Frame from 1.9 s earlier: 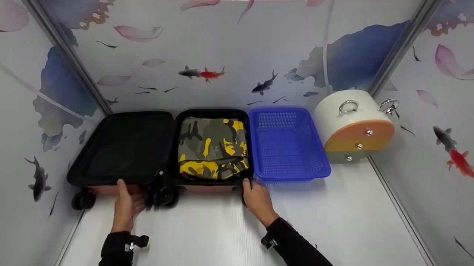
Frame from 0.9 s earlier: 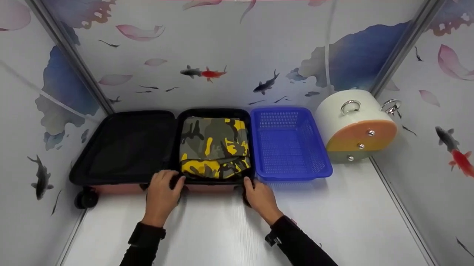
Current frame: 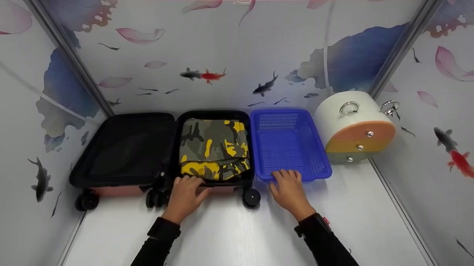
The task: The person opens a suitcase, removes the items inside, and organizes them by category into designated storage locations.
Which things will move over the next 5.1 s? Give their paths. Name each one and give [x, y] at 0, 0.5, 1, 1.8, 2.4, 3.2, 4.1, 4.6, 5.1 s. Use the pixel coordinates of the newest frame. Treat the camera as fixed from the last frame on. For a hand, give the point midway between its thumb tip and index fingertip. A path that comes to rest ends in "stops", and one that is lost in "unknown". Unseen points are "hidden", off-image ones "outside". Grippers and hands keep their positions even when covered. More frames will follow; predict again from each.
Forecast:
pink suitcase with black lining: [168, 155] [166, 161] [162, 167] stops
blue plastic basket: [290, 146] [292, 154] [292, 163] stops
yellow camouflage garment: [215, 149] [215, 149] [215, 149] [215, 149] [209, 165] [209, 157] [272, 150] [282, 157] [284, 166]
left hand: [212, 188] [213, 196] [210, 205] [188, 154] [185, 156] [199, 150] [261, 151] [275, 162] [272, 164]
right hand: [274, 179] [274, 189] [273, 202] [251, 161] [241, 157] [241, 150] [304, 141] [314, 152] [316, 149]

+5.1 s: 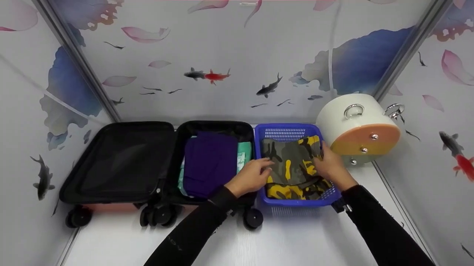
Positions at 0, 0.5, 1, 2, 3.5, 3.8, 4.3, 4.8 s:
yellow camouflage garment: [294, 168] [319, 151] stops
purple garment: [210, 164] [210, 164] [212, 164] [215, 163] [271, 146] [285, 151] [292, 164] [294, 163]
left hand: [275, 166] [229, 153] [196, 160] [203, 157] [259, 143] [275, 150] [281, 162] [221, 147]
right hand: [320, 151] [280, 154] [237, 159] [233, 163] [289, 138] [302, 141] [308, 155] [270, 151]

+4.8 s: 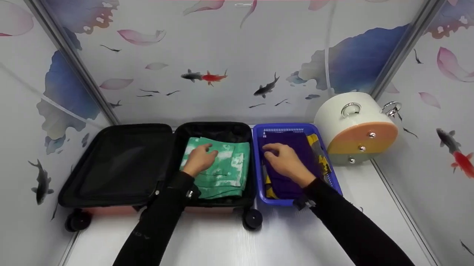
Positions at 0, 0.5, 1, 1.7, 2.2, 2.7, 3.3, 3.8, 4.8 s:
blue plastic basket: [295, 165] [295, 165] [295, 165] [295, 165] [295, 165] [295, 165] [295, 165] [295, 165] [293, 156]
green tie-dye garment: [216, 167] [213, 167] [214, 165] [216, 162] [238, 147] [283, 147] [285, 157] [273, 138] [273, 138]
left hand: [219, 148] [195, 157] [192, 153] [209, 156] [231, 144] [270, 149] [269, 166] [244, 193] [227, 209]
right hand: [268, 151] [237, 164] [239, 166] [235, 164] [263, 140] [313, 140] [319, 153] [289, 184] [287, 193]

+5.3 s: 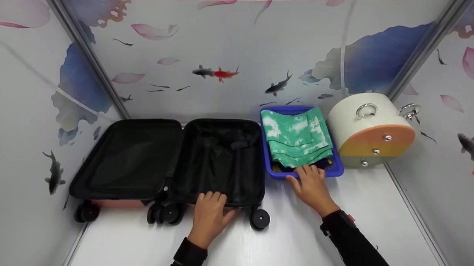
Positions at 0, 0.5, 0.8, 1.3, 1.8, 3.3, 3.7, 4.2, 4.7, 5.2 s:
round cream drawer organizer: [371, 131] [371, 131] [371, 131] [371, 131] [368, 130] [380, 153] [384, 167] [382, 179] [377, 193] [366, 198]
right hand: [294, 177] [291, 169] [292, 168] [314, 145] [364, 108] [373, 134] [373, 141] [370, 147] [370, 151] [355, 154]

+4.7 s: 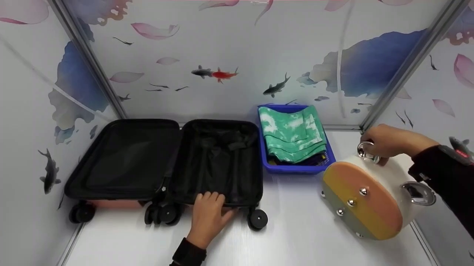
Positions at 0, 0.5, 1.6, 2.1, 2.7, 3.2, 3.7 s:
round cream drawer organizer: [373, 194] [363, 199] [345, 199] stops
left hand: [233, 208] [233, 207] [232, 208] [239, 204] [313, 191] [311, 189] [297, 189]
right hand: [367, 152] [352, 155] [331, 152] [327, 152] [325, 157] stops

